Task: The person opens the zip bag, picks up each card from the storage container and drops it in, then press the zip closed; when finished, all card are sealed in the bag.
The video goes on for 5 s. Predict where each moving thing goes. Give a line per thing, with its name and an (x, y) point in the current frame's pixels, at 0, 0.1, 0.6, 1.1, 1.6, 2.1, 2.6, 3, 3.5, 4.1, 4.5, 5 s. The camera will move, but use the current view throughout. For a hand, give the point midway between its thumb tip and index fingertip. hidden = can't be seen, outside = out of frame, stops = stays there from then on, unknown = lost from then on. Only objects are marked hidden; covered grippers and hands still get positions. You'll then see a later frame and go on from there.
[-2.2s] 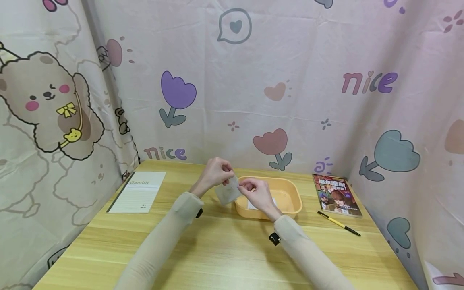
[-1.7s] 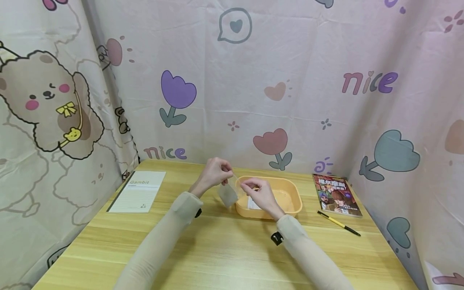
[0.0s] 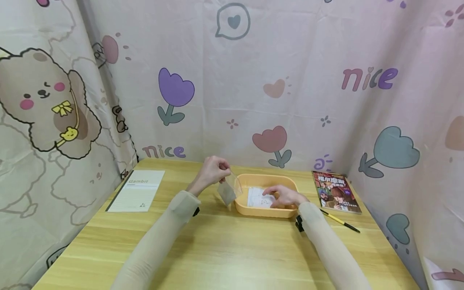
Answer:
white paper card with a doodle: (262, 197) (262, 197) (263, 198) (263, 197) (264, 197) (260, 190) (261, 182) (259, 178) (253, 176) (248, 177) (244, 180) (238, 185)
right hand: (263, 204) (263, 203) (263, 202) (263, 202) (262, 197) (261, 185) (265, 176) (266, 172) (263, 171) (258, 172) (252, 175) (244, 178)

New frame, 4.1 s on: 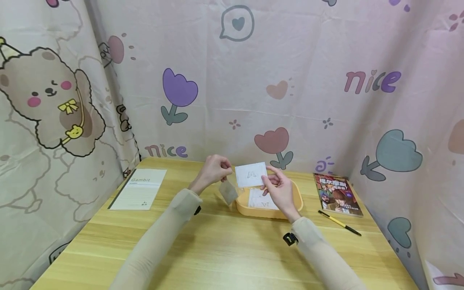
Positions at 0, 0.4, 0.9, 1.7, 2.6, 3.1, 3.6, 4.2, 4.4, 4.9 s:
white paper card with a doodle: (251, 175) (247, 178) (240, 183) (234, 187) (229, 193) hidden hidden hidden hidden hidden
right hand: (260, 173) (254, 175) (246, 178) (241, 186) (239, 185) (249, 186) (262, 193) (267, 203) stops

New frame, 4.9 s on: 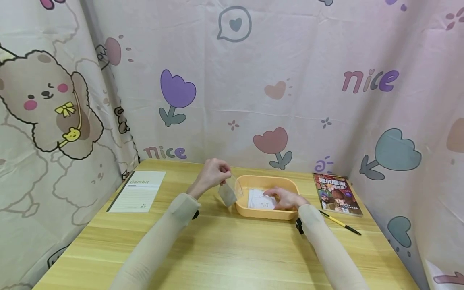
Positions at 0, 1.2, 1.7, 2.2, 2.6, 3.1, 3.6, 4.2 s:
white paper card with a doodle: (262, 199) (264, 189) (261, 184) (259, 180) (258, 176) (253, 174) (246, 178) (237, 185)
right hand: (265, 204) (265, 188) (264, 180) (266, 174) (266, 173) (262, 172) (254, 176) (242, 181)

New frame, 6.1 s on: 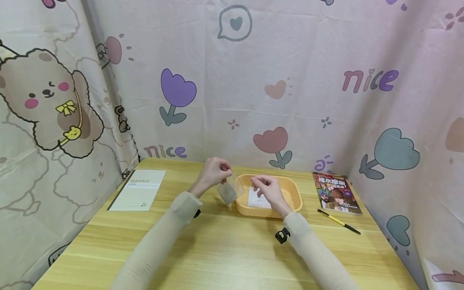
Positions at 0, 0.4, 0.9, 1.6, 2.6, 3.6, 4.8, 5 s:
white paper card with a doodle: (259, 199) (259, 199) (259, 199) (259, 199) (260, 197) (261, 195) (260, 179) (259, 178)
right hand: (247, 181) (254, 183) (258, 192) (259, 197) (260, 197) (261, 194) (266, 175) (265, 173)

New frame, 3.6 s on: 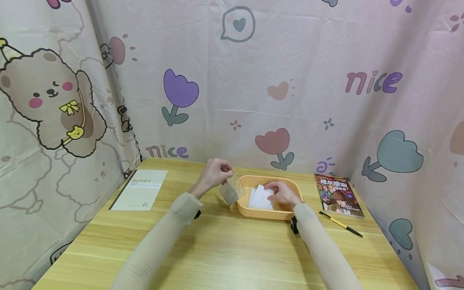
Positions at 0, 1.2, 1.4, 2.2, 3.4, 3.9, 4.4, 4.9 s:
white paper card with a doodle: (264, 197) (263, 180) (261, 179) (254, 174) (241, 184) (238, 186) (233, 190) (230, 191)
right hand: (262, 195) (268, 176) (267, 175) (261, 170) (246, 181) (246, 184) (239, 187) (238, 192)

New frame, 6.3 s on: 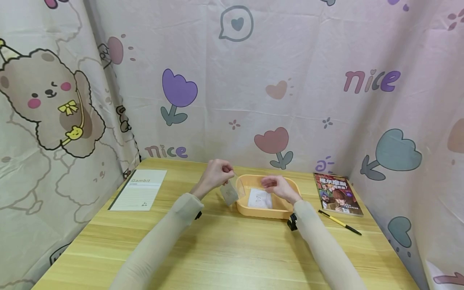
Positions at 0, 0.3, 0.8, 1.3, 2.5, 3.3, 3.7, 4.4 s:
white paper card with a doodle: (260, 199) (260, 199) (259, 199) (259, 198) (259, 184) (258, 175) stops
right hand: (260, 188) (259, 193) (256, 198) (256, 197) (262, 181) (262, 175) (258, 175) (256, 177)

